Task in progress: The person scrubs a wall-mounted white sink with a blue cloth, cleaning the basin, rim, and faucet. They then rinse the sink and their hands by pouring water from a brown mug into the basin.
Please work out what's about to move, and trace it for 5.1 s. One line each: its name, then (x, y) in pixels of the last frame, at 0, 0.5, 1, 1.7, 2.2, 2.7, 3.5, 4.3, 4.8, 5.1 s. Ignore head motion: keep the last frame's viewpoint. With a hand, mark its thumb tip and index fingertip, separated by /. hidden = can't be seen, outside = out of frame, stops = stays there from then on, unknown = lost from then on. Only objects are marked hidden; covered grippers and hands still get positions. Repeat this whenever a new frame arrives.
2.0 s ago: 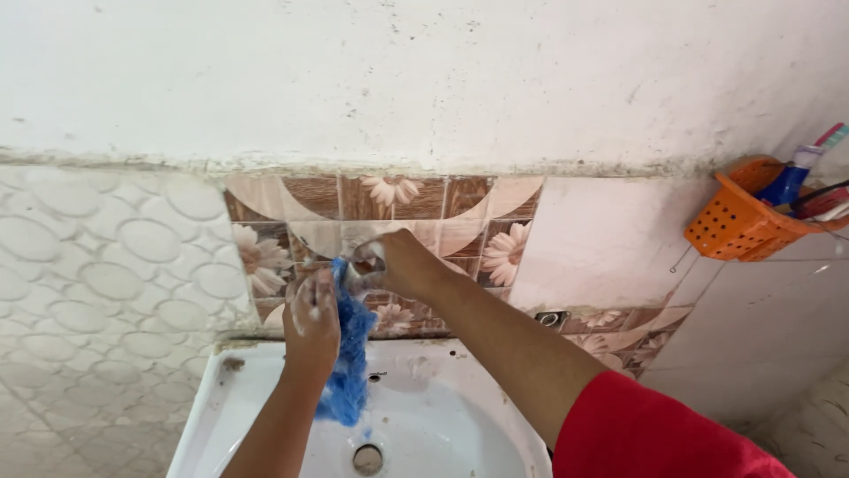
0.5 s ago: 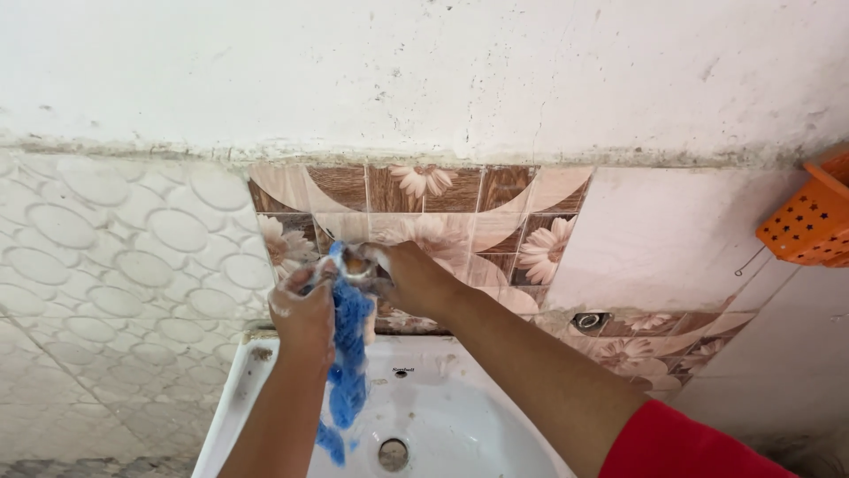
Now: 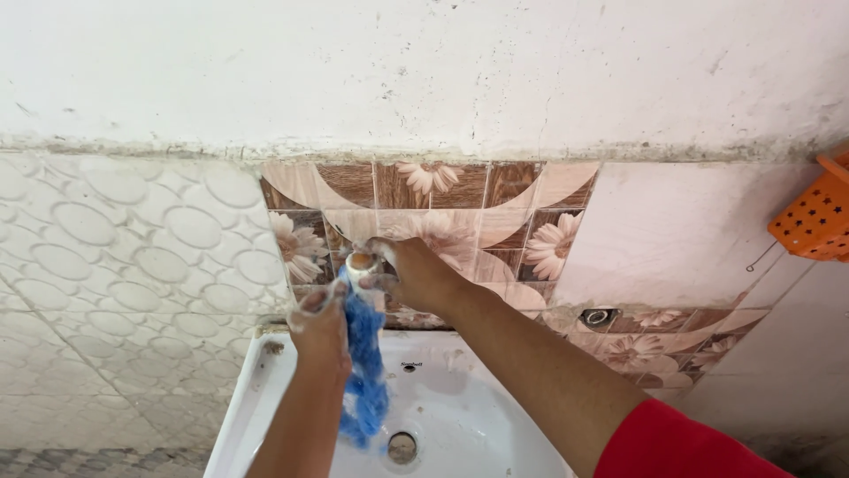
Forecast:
blue scrubbing cloth: (365, 361) (368, 362) (366, 346) (387, 340) (372, 357) (368, 356) (332, 344) (369, 345) (367, 325) (378, 320)
left hand: (340, 284)/(332, 286) (343, 292)/(337, 294) (340, 276)/(331, 282) (348, 288)/(344, 293) (343, 289)/(339, 292) (342, 291)/(336, 293) (332, 276)/(323, 273) (340, 285)/(327, 291) (349, 259)/(341, 264) (336, 260)/(333, 265)
right hand: (361, 287)/(368, 250) (365, 290)/(364, 252) (353, 292)/(364, 255) (367, 292)/(364, 254) (362, 291)/(367, 257) (361, 296)/(364, 253) (367, 300)/(363, 258) (362, 298)/(365, 255) (375, 289)/(365, 260) (381, 288)/(366, 257)

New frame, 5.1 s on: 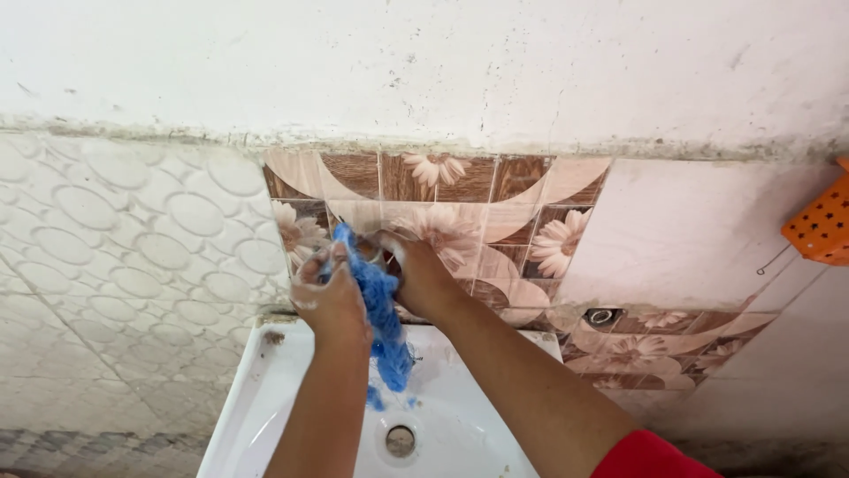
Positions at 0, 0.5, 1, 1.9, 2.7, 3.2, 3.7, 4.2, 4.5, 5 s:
blue scrubbing cloth: (381, 312) (365, 322) (355, 326) (336, 327) (363, 347) (354, 321) (351, 319) (346, 298) (317, 333) (286, 292)
left hand: (338, 249)/(335, 255) (336, 262)/(334, 266) (338, 261)/(331, 265) (335, 253)/(334, 243) (336, 282)/(333, 279) (334, 256)/(324, 262) (341, 245)/(335, 250) (342, 248)/(344, 241) (311, 243)/(313, 238) (234, 178)/(228, 149)
right hand: (384, 278)/(369, 246) (362, 283)/(366, 240) (370, 285)/(365, 244) (367, 289)/(368, 243) (367, 287)/(364, 239) (362, 282)/(363, 237) (360, 283)/(361, 238) (366, 297)/(381, 279) (380, 297)/(390, 275) (226, 236)/(231, 171)

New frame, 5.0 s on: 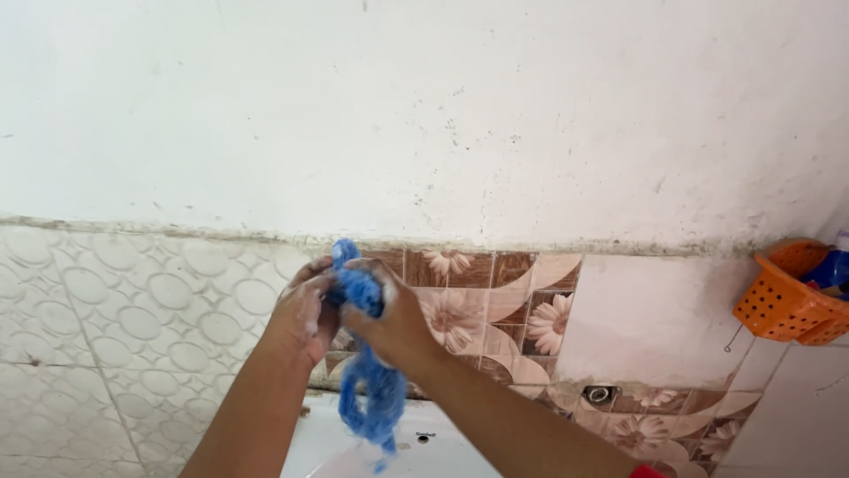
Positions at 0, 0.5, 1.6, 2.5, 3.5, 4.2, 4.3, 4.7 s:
blue scrubbing cloth: (367, 356) (321, 292) (282, 295) (307, 363) (304, 336) (413, 475) outside outside
left hand: (335, 277)/(331, 258) (259, 304)/(263, 295) (234, 342)/(240, 336) (235, 355)/(239, 351) (252, 363)/(259, 357) (310, 379)/(315, 376) (328, 388)/(333, 385) (409, 424)/(414, 419)
right hand: (344, 314)/(346, 273) (311, 297)/(314, 261) (270, 329)/(265, 294) (280, 371)/(261, 338) (297, 356)/(284, 313) (414, 454)/(392, 410) (429, 455)/(411, 419) (505, 470)/(505, 455)

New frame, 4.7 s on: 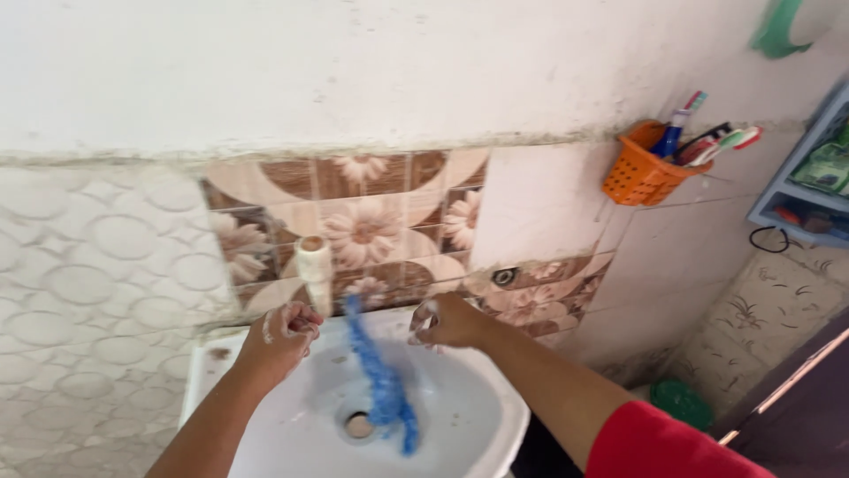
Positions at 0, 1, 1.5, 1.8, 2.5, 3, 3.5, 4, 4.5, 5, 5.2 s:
brown plastic mug: hidden (607, 420) (596, 415) (589, 419) (625, 367) (695, 272) (527, 271) (396, 201) (285, 126) (368, 119) (278, 105)
left hand: (312, 330)/(316, 325) (552, 391)/(552, 387) (540, 412)/(539, 409) (542, 415)/(540, 413) (569, 334)/(563, 330) (532, 234)/(527, 227) (302, 265)/(298, 257) (193, 243)/(199, 239) (222, 196)/(216, 201) (218, 154)/(198, 167) (216, 171)/(211, 188)
right hand: (414, 343)/(412, 332) (639, 408)/(636, 394) (603, 424)/(609, 402) (596, 424)/(589, 409) (649, 357)/(642, 355) (734, 224)/(730, 231) (556, 182)/(558, 206) (442, 133)/(437, 144) (315, 40)/(314, 66) (372, 36)/(380, 63) (301, 6)/(308, 35)

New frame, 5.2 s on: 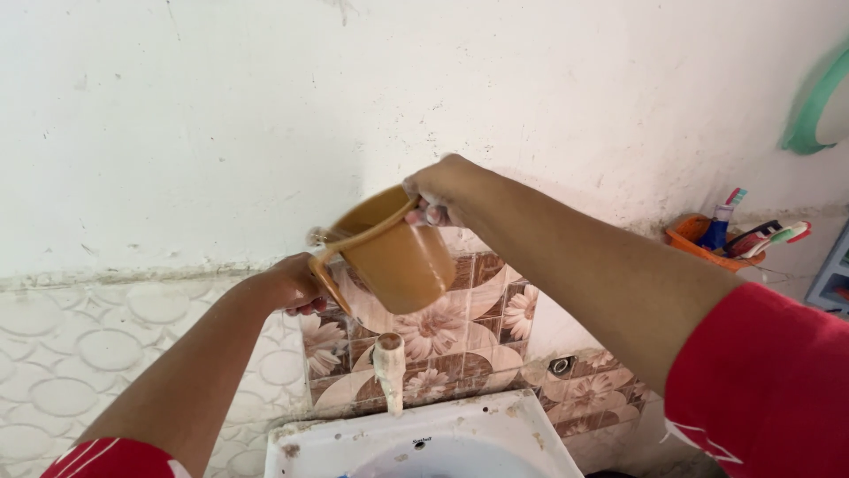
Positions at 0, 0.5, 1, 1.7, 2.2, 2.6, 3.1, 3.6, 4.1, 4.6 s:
brown plastic mug: (389, 250) (451, 253) (420, 244) (433, 240) (425, 245) (464, 246) (462, 234) (465, 239) (484, 249) (477, 239)
left hand: (328, 289)/(322, 303) (299, 290)/(305, 284) (331, 286)/(332, 300) (347, 270)/(346, 278) (369, 284)/(373, 294) (359, 265)/(360, 266) (387, 286)/(390, 295) (411, 306)/(403, 306) (397, 300)/(388, 303) (408, 298)/(410, 298)
right hand: (409, 188)/(410, 202) (454, 199)/(457, 212) (431, 185)/(434, 198) (440, 184)/(446, 194) (432, 196)/(447, 198) (465, 195)/(477, 200) (467, 189)/(484, 188) (471, 199)/(481, 192) (485, 210)/(497, 206) (484, 200)/(500, 197)

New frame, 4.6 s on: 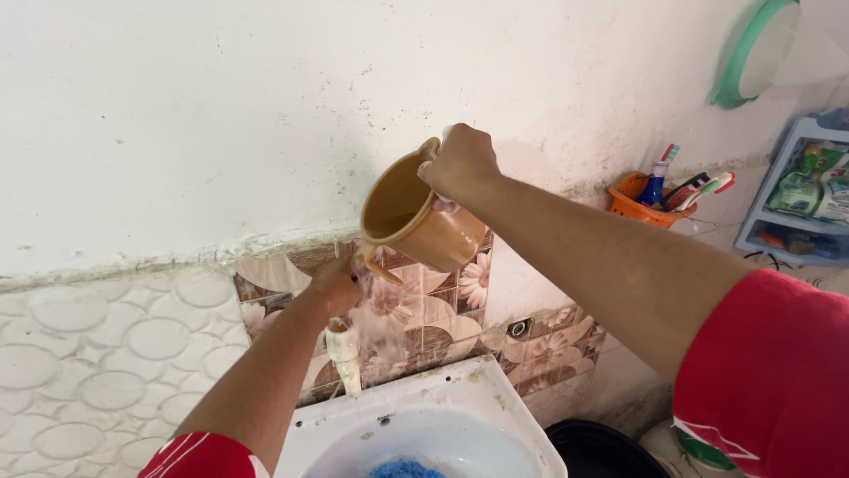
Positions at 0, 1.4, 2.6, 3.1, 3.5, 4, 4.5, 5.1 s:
brown plastic mug: (422, 212) (420, 205) (350, 280) (285, 276) (273, 243) (303, 236) (298, 235) (354, 209)
left hand: (361, 280)/(363, 281) (343, 278)/(339, 282) (299, 227)/(300, 261) (287, 188)/(262, 217) (269, 155)/(239, 179) (312, 153)/(282, 169) (287, 146)/(263, 172) (353, 125)/(329, 144)
right hand: (426, 170)/(442, 165) (424, 165)/(439, 156) (383, 238)/(379, 253) (339, 262)/(335, 282) (285, 272)/(285, 286) (309, 302)/(318, 314) (327, 284)/(327, 281) (363, 257)/(369, 259)

